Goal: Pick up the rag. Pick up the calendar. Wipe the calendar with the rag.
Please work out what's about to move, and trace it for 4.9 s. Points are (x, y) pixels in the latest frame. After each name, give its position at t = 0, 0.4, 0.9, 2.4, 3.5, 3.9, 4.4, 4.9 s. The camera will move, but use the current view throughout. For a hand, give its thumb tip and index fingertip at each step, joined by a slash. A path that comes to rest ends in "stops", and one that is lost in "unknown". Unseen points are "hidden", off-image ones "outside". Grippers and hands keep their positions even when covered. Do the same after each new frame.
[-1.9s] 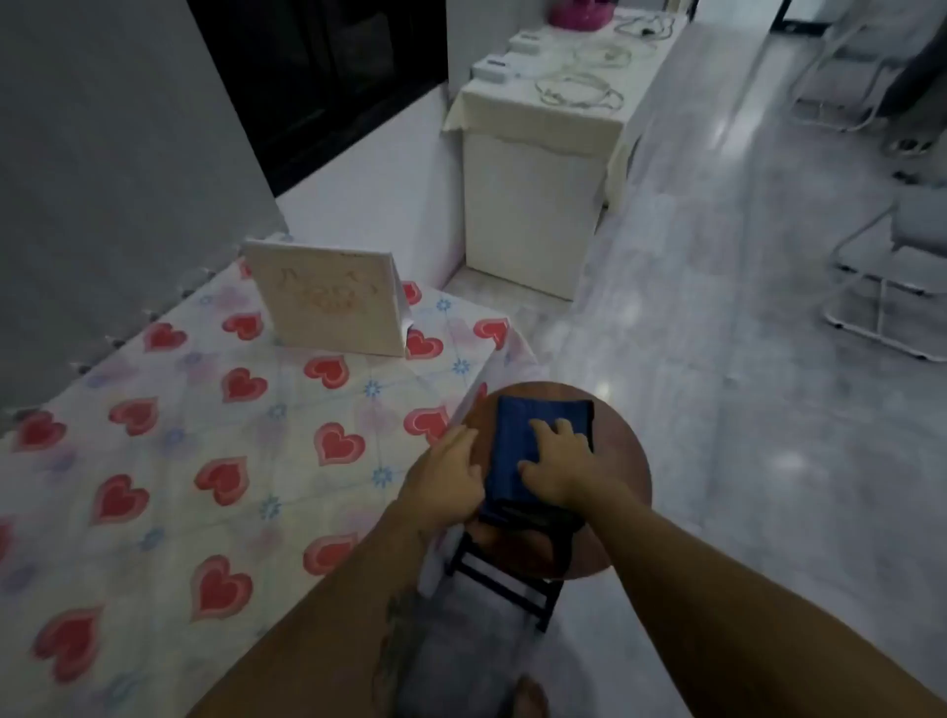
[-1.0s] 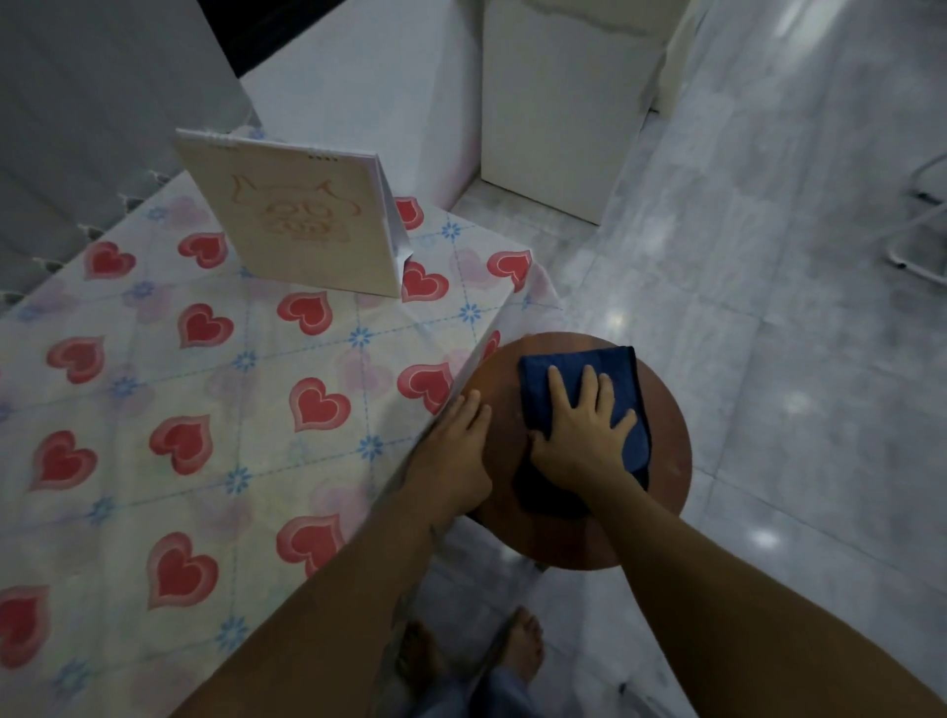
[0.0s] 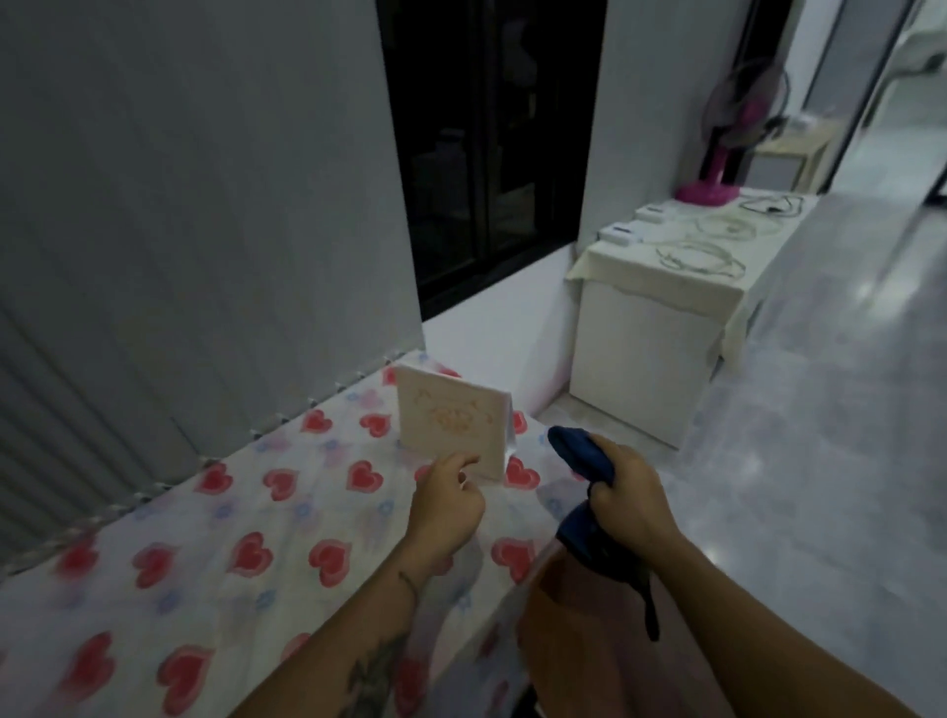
dark blue rag: (595, 503) (540, 417) (517, 401) (502, 420) (400, 428) (376, 482) (381, 500) (368, 511)
cream spiral desk calendar: (453, 422) (451, 417) (456, 418) (443, 465) (352, 453) (336, 485) (341, 460) (370, 460)
left hand: (469, 482)/(481, 451) (408, 385)/(415, 373) (400, 379)/(411, 359) (349, 430)/(366, 408) (245, 445)/(242, 402) (214, 470)/(192, 418) (191, 452)/(180, 397) (236, 441)/(200, 386)
right hand: (602, 489)/(584, 435) (549, 402)/(531, 350) (528, 386)/(515, 342) (497, 443)/(463, 411) (388, 440)/(348, 394) (366, 482)/(332, 443) (379, 518)/(326, 482) (314, 484)/(292, 399)

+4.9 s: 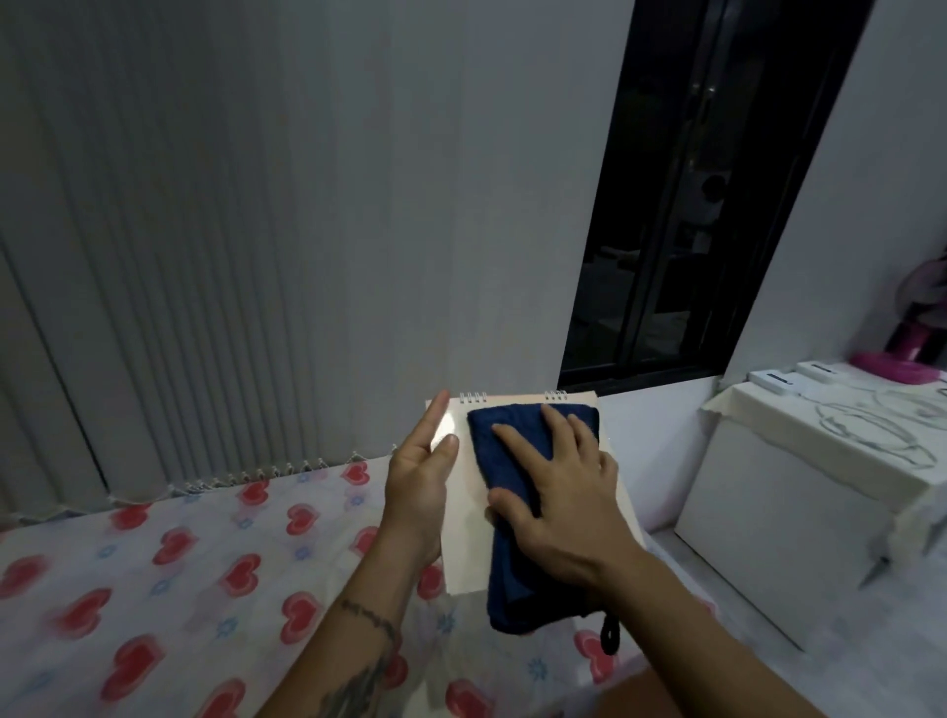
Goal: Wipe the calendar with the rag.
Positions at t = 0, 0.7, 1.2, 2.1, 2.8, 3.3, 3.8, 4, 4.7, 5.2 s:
dark blue rag: (536, 515) (558, 497) (564, 521) (526, 494) (564, 491) (529, 499) (537, 510) (570, 552) (542, 547) (577, 540)
cream spiral desk calendar: (525, 489) (523, 461) (504, 456) (500, 446) (491, 471) (519, 466) (545, 469) (519, 463) (515, 444) (532, 467)
left hand: (451, 434)/(452, 389) (452, 421)/(461, 383) (425, 411)/(438, 377) (414, 398)/(433, 363) (412, 416)/(431, 386) (437, 413)/(456, 383) (464, 419)/(483, 390) (442, 419)/(460, 392) (434, 403)/(447, 375) (454, 427)/(472, 398)
right hand: (501, 481)/(503, 417) (538, 449)/(533, 409) (562, 527)/(524, 495) (515, 520)/(482, 489) (548, 451)/(541, 420) (495, 503)/(479, 466) (504, 498)/(490, 458) (563, 538)/(534, 503) (535, 557)/(499, 530) (566, 514)/(559, 471)

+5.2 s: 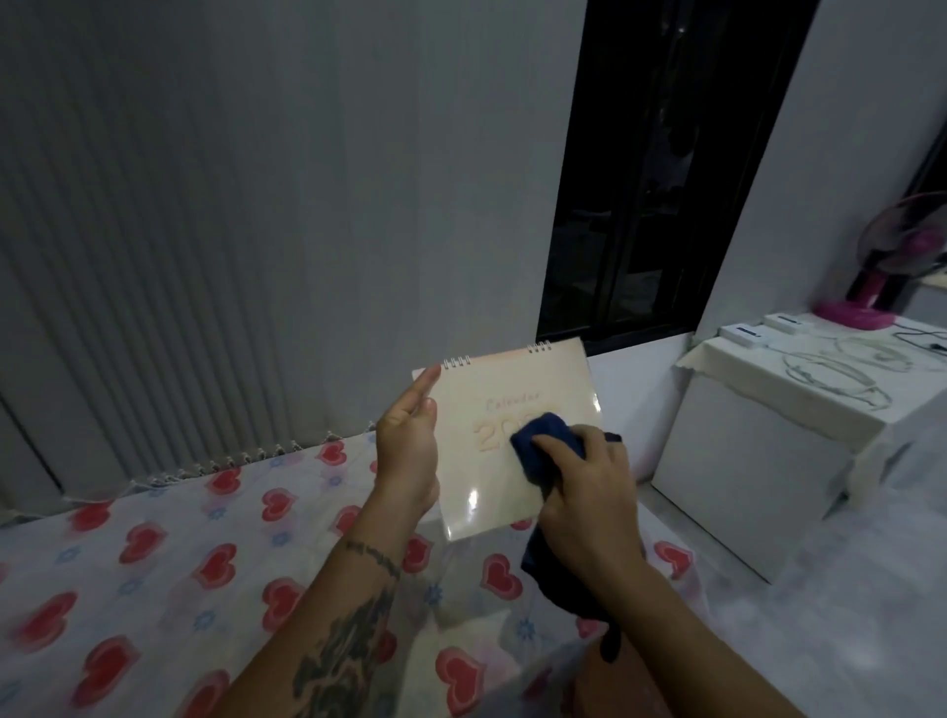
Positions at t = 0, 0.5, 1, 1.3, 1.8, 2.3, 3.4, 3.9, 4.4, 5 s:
dark blue rag: (559, 506) (583, 490) (571, 483) (595, 520) (601, 472) (545, 506) (553, 495) (551, 499) (532, 500) (533, 496)
cream spiral desk calendar: (511, 435) (514, 448) (524, 459) (504, 444) (519, 455) (517, 462) (510, 442) (517, 445) (541, 444) (546, 453)
left hand: (427, 400)/(445, 368) (436, 408)/(454, 376) (441, 413)/(456, 382) (424, 410)/(434, 382) (433, 419)/(447, 391) (438, 409)/(459, 382) (420, 400)/(442, 371) (433, 407)/(452, 378) (449, 402)/(467, 370) (451, 407)/(467, 376)
right hand: (548, 481)/(539, 437) (585, 455)/(569, 418) (553, 454)/(549, 409) (596, 483)/(579, 443) (598, 430)/(588, 397) (514, 499)/(505, 466) (528, 503)/(513, 472) (526, 480)/(511, 455) (498, 495)/(481, 464) (491, 470)/(480, 435)

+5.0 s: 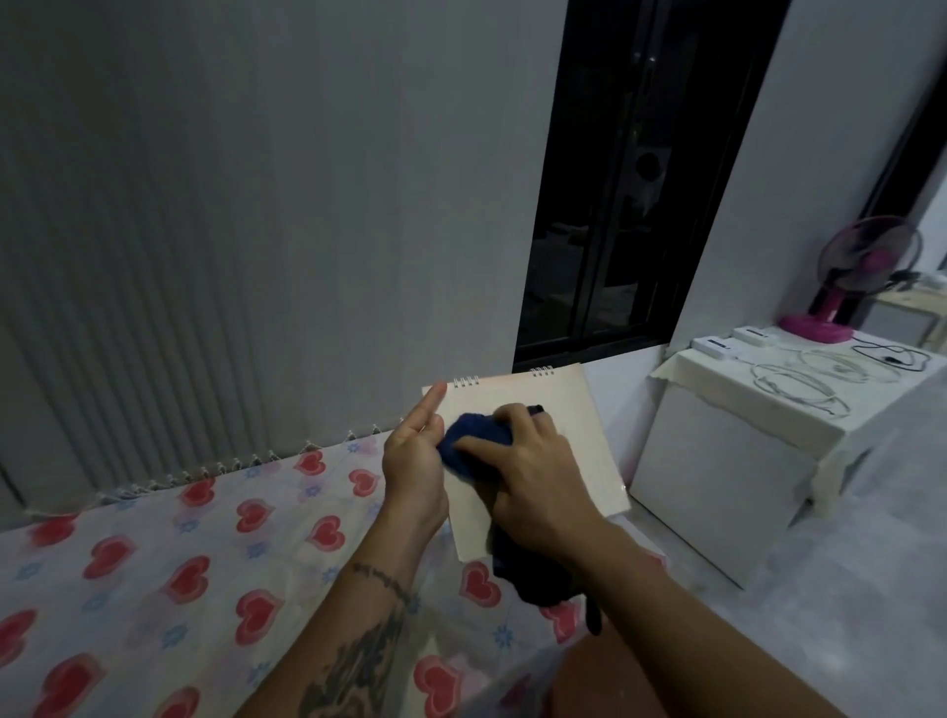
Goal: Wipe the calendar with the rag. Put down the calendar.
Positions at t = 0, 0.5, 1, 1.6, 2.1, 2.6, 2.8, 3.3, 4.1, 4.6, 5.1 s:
dark blue rag: (509, 500) (576, 547) (571, 549) (580, 502) (551, 508) (521, 528) (519, 511) (500, 597) (522, 618) (648, 688) outside
cream spiral desk calendar: (522, 459) (493, 458) (489, 449) (497, 464) (506, 477) (496, 485) (510, 495) (457, 549) (431, 590) stops
left hand: (430, 415)/(446, 384) (405, 424)/(417, 395) (400, 422)/(409, 390) (415, 429)/(433, 398) (431, 420)/(455, 401) (415, 440)/(435, 416) (425, 449)/(445, 426) (386, 515)/(397, 493) (391, 564)/(401, 545) (601, 652)/(612, 631) (601, 682)/(612, 666)
right hand: (469, 476)/(459, 441) (566, 510)/(544, 473) (574, 515)/(545, 476) (579, 460)/(566, 426) (542, 468)/(531, 435) (507, 499)/(499, 467) (510, 476)/(505, 437) (493, 571)/(478, 535) (530, 592)/(515, 553) (640, 689)/(625, 641) (699, 716)/(676, 676)

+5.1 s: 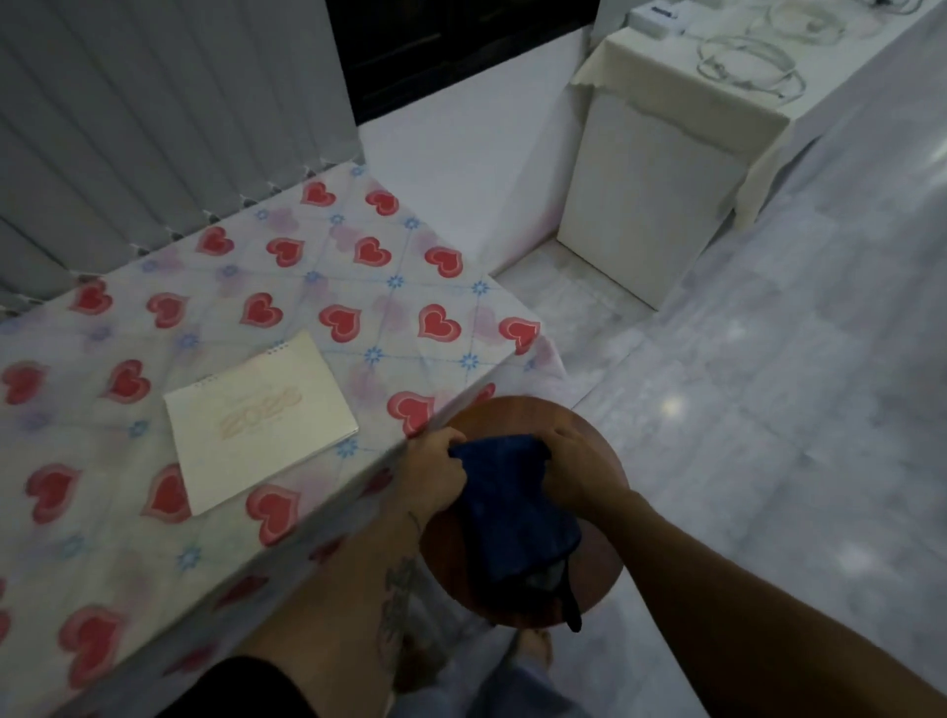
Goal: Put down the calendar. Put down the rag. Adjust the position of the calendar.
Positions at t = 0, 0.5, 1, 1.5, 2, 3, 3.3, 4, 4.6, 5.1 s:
dark blue rag: (513, 511) (524, 495) (505, 482) (505, 482) (505, 482) (505, 482) (505, 482) (505, 482) hidden hidden
cream spiral desk calendar: (260, 420) (260, 420) (260, 420) (273, 418) (291, 421) (253, 423) (206, 389) (185, 414) (67, 311) (76, 261)
left hand: (453, 465)/(468, 446) (466, 448)/(479, 428) (335, 417)/(351, 399) (164, 421)/(167, 395) (172, 414)/(181, 393) (108, 416)/(100, 379) (44, 390)/(26, 359) (4, 418)/(13, 394) outside outside
right hand: (546, 473)/(532, 440) (561, 454)/(561, 426) (476, 403)/(466, 390) (295, 368)/(304, 340) (276, 377)/(303, 341) (292, 364)/(275, 338) (239, 337)/(228, 294) (222, 346)/(224, 296) (78, 220)/(75, 189) (93, 193)/(91, 161)

